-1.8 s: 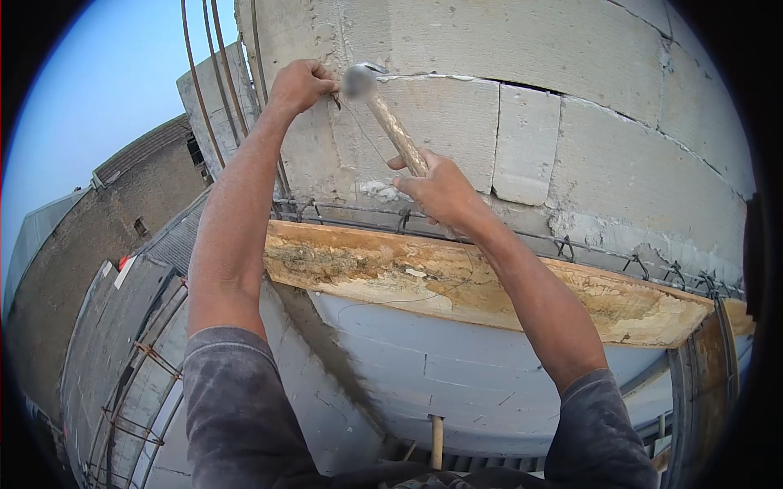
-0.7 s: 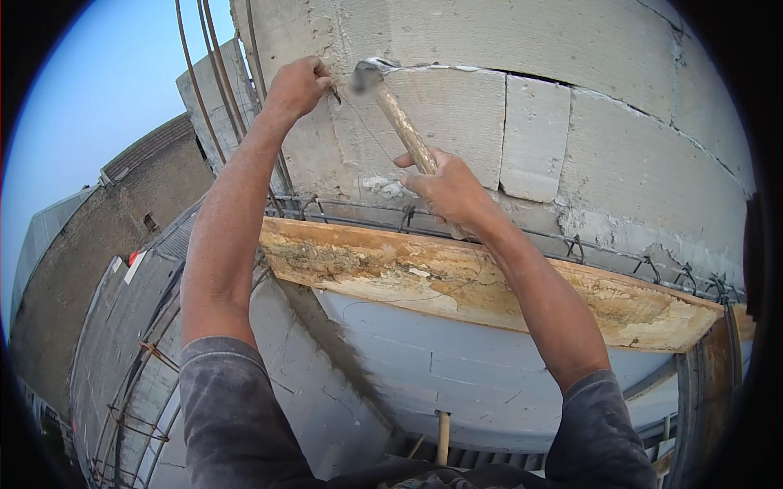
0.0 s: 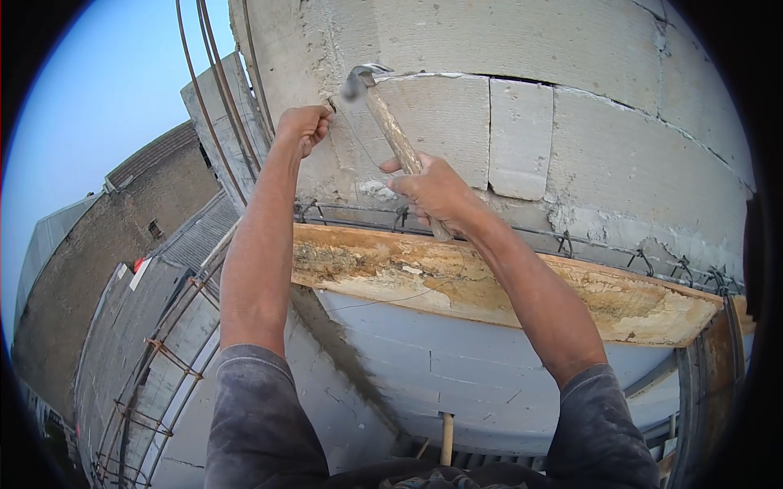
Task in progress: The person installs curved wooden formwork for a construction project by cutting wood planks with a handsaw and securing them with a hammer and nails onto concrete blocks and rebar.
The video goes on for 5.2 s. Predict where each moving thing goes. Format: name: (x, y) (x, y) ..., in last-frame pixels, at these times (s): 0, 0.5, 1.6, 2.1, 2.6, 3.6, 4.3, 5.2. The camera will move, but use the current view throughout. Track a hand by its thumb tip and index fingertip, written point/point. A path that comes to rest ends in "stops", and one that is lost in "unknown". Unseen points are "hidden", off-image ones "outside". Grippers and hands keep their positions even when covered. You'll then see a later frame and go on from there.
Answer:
claw hammer with wooden handle: (388, 126) (347, 151) (428, 231) (407, 266) (358, 318) (344, 347) (418, 372) (469, 199)
thin tie wire: (365, 149) (387, 238) (333, 202) (321, 193) (325, 183) (316, 252) (322, 266) (320, 253)
left hand: (326, 108)/(327, 115) (323, 107)/(329, 109) (324, 112)/(315, 103) (327, 110)/(328, 111) (327, 111)/(329, 110) (307, 301)/(310, 306) (326, 295)/(327, 299) (330, 299)/(328, 295)
right hand: (393, 185)/(391, 172) (354, 207)/(355, 192) (393, 291)/(390, 265) (386, 317)/(384, 292) (358, 346)/(361, 326) (344, 375)/(342, 363) (412, 395)/(411, 383) (485, 252)/(494, 229)

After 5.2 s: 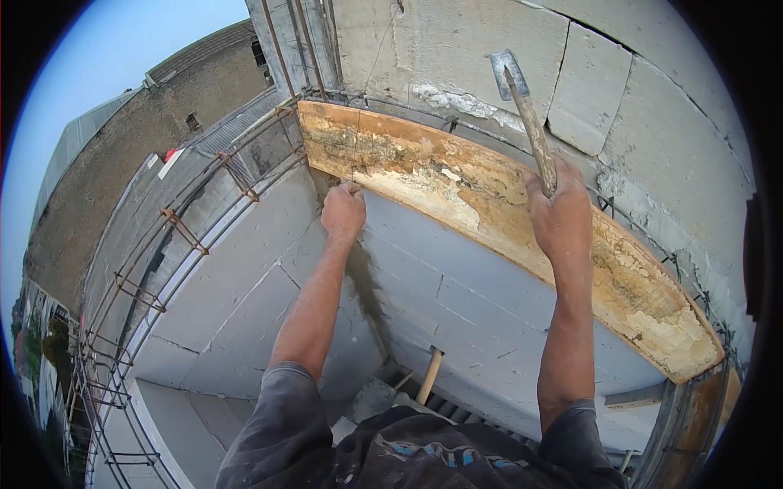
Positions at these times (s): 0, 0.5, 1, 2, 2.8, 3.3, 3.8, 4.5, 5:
claw hammer with wooden handle: (527, 120) (511, 122) (510, 133) (504, 143) (492, 149) (493, 150) (402, 215) (339, 216) (362, 206)
left hand: (358, 191)/(357, 188) (359, 191)/(358, 185) (357, 184)/(356, 182) (347, 180)/(341, 181) (341, 176)/(339, 180) (372, 195)/(368, 193) (392, 200)/(371, 195) stops
right hand: (531, 176)/(545, 159) (531, 184)/(542, 163) (532, 191)/(539, 167) (533, 201)/(536, 168) (530, 208)/(534, 171) (528, 207)/(534, 169) (414, 252)/(433, 232) (369, 244)/(382, 225) (375, 240)/(397, 232)

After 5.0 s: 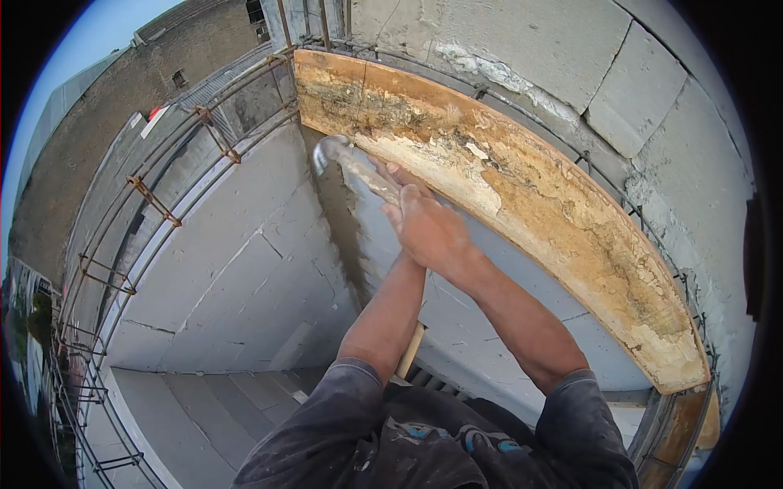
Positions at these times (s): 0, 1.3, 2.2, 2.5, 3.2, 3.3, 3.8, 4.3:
claw hammer with wooden handle: (367, 177) (358, 180) (366, 184) (400, 221) (519, 380) (522, 382) (528, 396) (547, 446)
left hand: (398, 165)/(372, 158) (411, 175)/(376, 174) (417, 177)/(378, 176) (415, 174)/(368, 169) (505, 159)/(484, 104) (505, 158)/(480, 105) (672, 303)/(696, 262) (678, 379)/(706, 349)
right hand: (381, 219)/(406, 210) (382, 223)/(401, 212) (392, 215)/(413, 196) (421, 276)/(439, 260) (506, 398)/(508, 403) (509, 400)/(510, 403) (522, 412)/(518, 410) (540, 455)/(536, 453)

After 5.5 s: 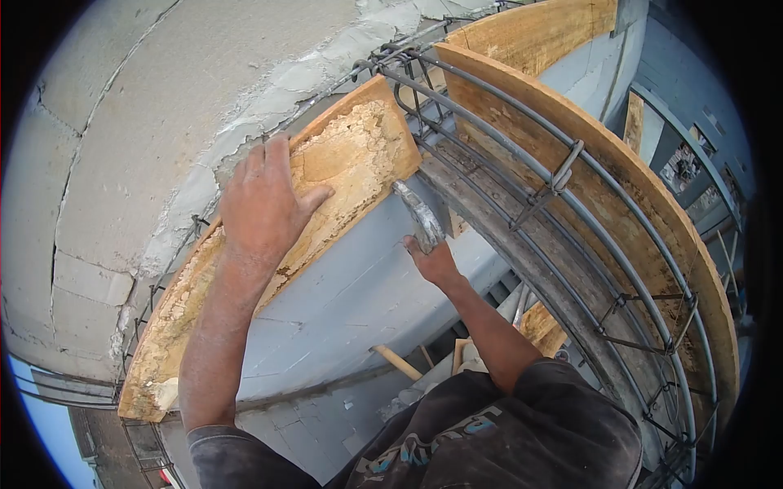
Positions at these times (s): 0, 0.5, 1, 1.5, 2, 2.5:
claw hammer with wooden handle: (423, 225) (420, 225) (421, 219) (432, 219) (426, 223) (432, 327)
left hand: (317, 199)/(275, 144) (294, 242)/(235, 184) (295, 243)/(240, 191) (269, 293)/(290, 290) (263, 304)/(285, 301) (344, 345)/(343, 312)
right hand: (405, 239)/(414, 251) (406, 243)/(414, 252) (403, 238)/(411, 248) (406, 234)/(415, 248) (399, 235)/(407, 249) (402, 330)/(405, 336)

